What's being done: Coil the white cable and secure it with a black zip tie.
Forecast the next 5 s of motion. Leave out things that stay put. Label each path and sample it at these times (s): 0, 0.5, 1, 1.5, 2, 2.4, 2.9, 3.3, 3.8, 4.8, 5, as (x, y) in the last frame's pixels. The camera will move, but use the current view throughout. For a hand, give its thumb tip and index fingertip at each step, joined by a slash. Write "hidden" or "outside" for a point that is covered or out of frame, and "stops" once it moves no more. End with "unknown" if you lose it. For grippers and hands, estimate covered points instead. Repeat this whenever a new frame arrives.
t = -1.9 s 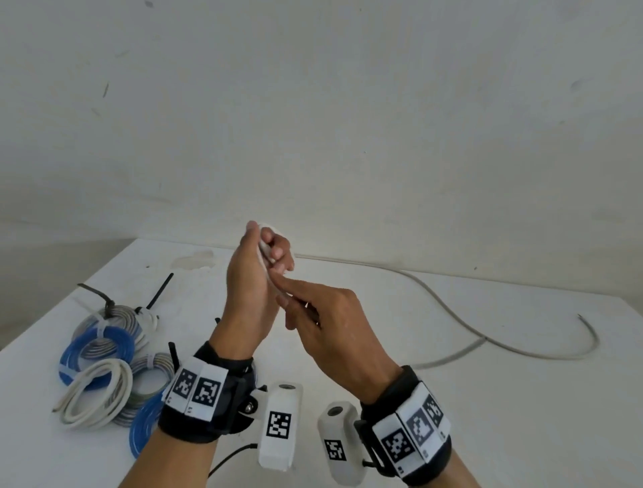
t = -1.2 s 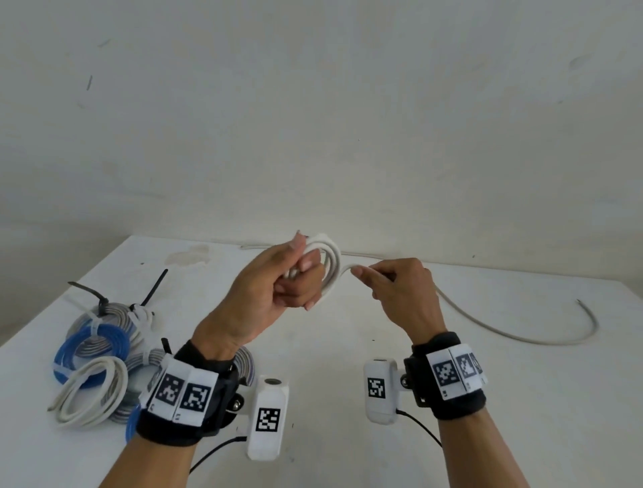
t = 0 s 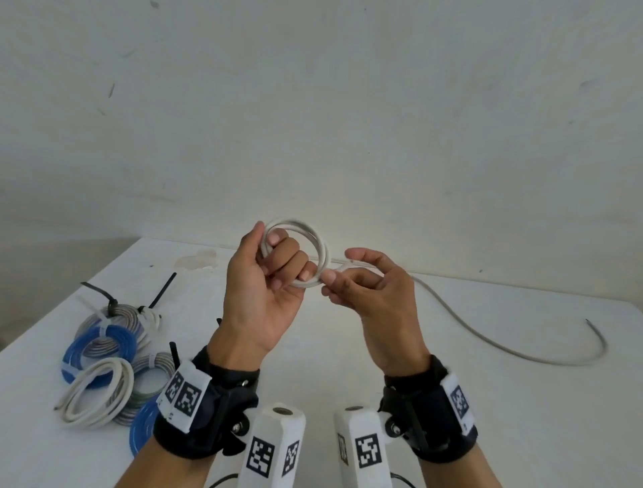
white cable: (295, 253) (296, 260) (305, 260) (346, 246) (339, 251) (331, 257) (334, 258) (335, 277) (333, 264) (434, 326) (531, 370)
left hand: (264, 223)/(272, 246) (261, 217)/(264, 269) (273, 213)/(273, 269) (313, 236)/(317, 243) (328, 246)/(334, 266) (313, 255)/(321, 243) (312, 259)/(314, 232) (309, 253)/(322, 259) (310, 256)/(319, 257) (425, 281)/(431, 307) (521, 317)/(532, 350)
right hand: (329, 276)/(344, 258) (338, 265)/(326, 268) (329, 268)/(325, 272) (369, 253)/(368, 255) (364, 254)/(366, 255) (355, 261)/(358, 263) (359, 257)/(361, 258) (353, 263)/(359, 262) (358, 263)/(359, 240) (459, 312)/(464, 311) (564, 358)/(569, 357)

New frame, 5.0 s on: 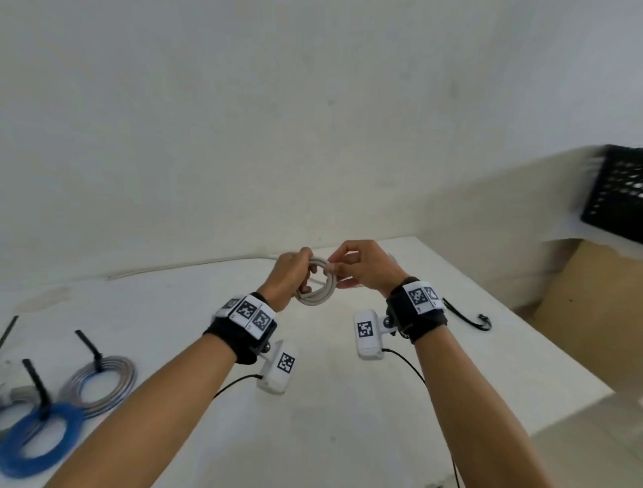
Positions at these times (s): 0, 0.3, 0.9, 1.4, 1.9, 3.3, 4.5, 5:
white cable: (316, 282) (361, 297) (346, 302) (317, 284) (211, 282) (167, 279) (199, 293) (197, 301)
black zip tie: (462, 317) (451, 312) (429, 302) (385, 249) (194, 256) (169, 265) (205, 251) (204, 249)
left hand: (307, 253)/(314, 270) (355, 268)/(359, 284) (340, 271)/(347, 287) (305, 257)/(314, 273) (187, 258)/(196, 262) (159, 255)/(171, 260) (198, 259)/(200, 279) (198, 266)/(205, 275)
right hand: (326, 267)/(333, 267) (429, 299)/(435, 295) (442, 306)/(441, 305) (388, 248)/(389, 257) (205, 272)/(205, 268) (183, 261)/(179, 279) (209, 247)/(208, 252) (207, 248)/(205, 252)

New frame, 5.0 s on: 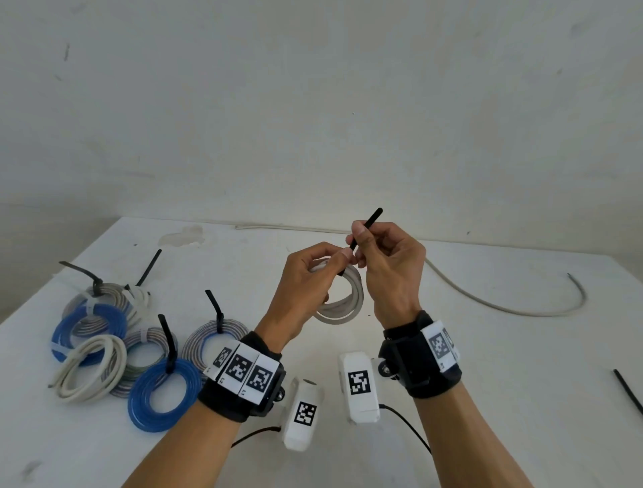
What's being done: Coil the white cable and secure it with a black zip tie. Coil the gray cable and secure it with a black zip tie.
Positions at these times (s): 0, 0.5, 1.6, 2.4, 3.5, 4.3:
white cable: (338, 295) (340, 306) (222, 332) hidden hidden hidden
gray cable: (439, 274) (439, 274) (439, 274) (439, 274) (437, 160) (419, 217)
black zip tie: (362, 231) (358, 234) (239, 259) (227, 289) stops
left hand: (345, 250)/(352, 263) (343, 256)/(348, 273) (229, 310)/(237, 314) (254, 327)/(245, 312) (346, 225)/(349, 236) (275, 185)/(292, 202)
right hand: (360, 228)/(356, 232) (355, 230)/(349, 235) (230, 284)/(253, 270) (266, 327)/(279, 316) (509, 169)/(494, 175) (371, 228)/(373, 227)

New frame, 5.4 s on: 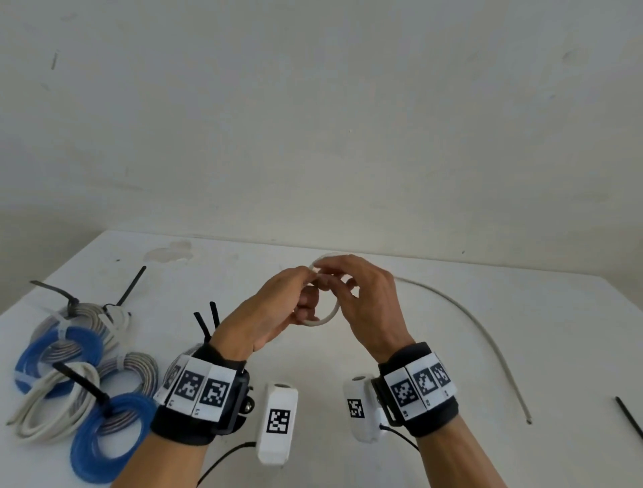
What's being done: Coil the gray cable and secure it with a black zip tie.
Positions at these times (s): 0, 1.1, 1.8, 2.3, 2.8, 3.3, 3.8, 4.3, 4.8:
gray cable: (427, 288) (295, 261) (294, 222) (286, 274) (341, 295) (245, 218) (331, 279) (317, 295) (267, 232)
left hand: (310, 268)/(329, 293) (248, 218)/(261, 236) (221, 209)/(235, 221) (273, 223)/(291, 246) (330, 243)/(320, 289) (199, 210)/(195, 219) (326, 243)/(346, 281) (312, 236)/(294, 279) (233, 212)/(237, 230)
right hand: (328, 275)/(314, 264) (311, 273)/(315, 285) (358, 252)/(355, 260) (314, 270)/(314, 296) (335, 246)/(337, 264) (338, 255)/(340, 263) (337, 246)/(341, 275) (324, 252)/(318, 260) (325, 259)/(318, 260)

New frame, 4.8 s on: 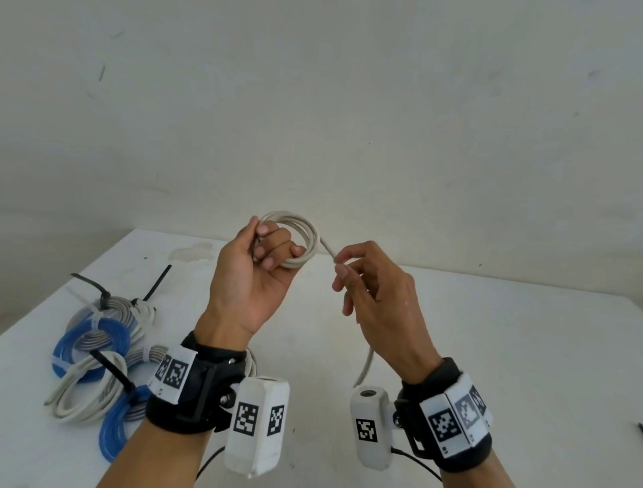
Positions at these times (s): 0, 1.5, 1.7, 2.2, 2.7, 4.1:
gray cable: (291, 238) (321, 270) (325, 281) (337, 271) (336, 274) (327, 290)
left hand: (259, 218)/(262, 235) (311, 228)/(301, 270) (318, 227)/(302, 276) (313, 232)/(327, 239) (316, 251)/(320, 243) (327, 236)/(340, 273)
right hand: (344, 266)/(337, 266) (338, 266)/(340, 262) (334, 271)/(345, 260) (352, 264)/(354, 243) (351, 262)/(355, 245) (341, 268)/(342, 255)

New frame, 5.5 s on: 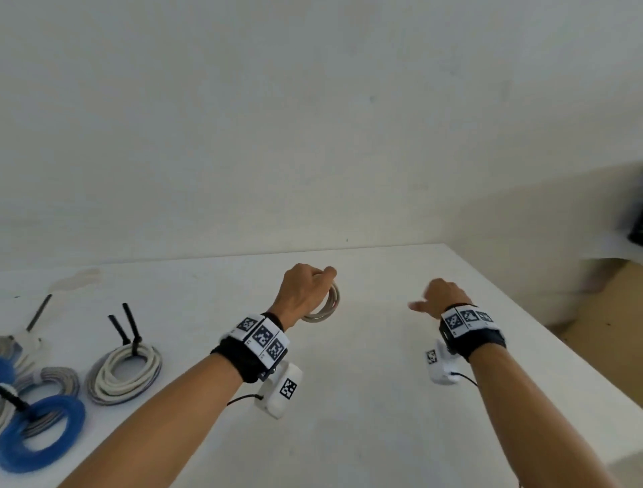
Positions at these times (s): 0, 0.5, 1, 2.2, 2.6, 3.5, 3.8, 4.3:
gray cable: (323, 301) (302, 291) (230, 269) (201, 271) (204, 270) (243, 290) (245, 301) (202, 299)
black zip tie: hidden (345, 263) (227, 252) (197, 259) (203, 256) (246, 253) (249, 254) (188, 230)
left hand: (332, 267)/(316, 291) (298, 261)/(292, 280) (209, 242)/(224, 266) (200, 241)/(206, 252) (204, 242)/(209, 255) (253, 257)/(245, 277) (256, 270)/(246, 287) (202, 257)/(185, 279)
right hand: (405, 305)/(426, 302) (345, 248)/(346, 253) (245, 248)/(246, 249) (214, 264)/(213, 278) (218, 259)/(217, 274) (270, 233)/(267, 239) (272, 236)/(268, 241) (209, 230)/(198, 235)

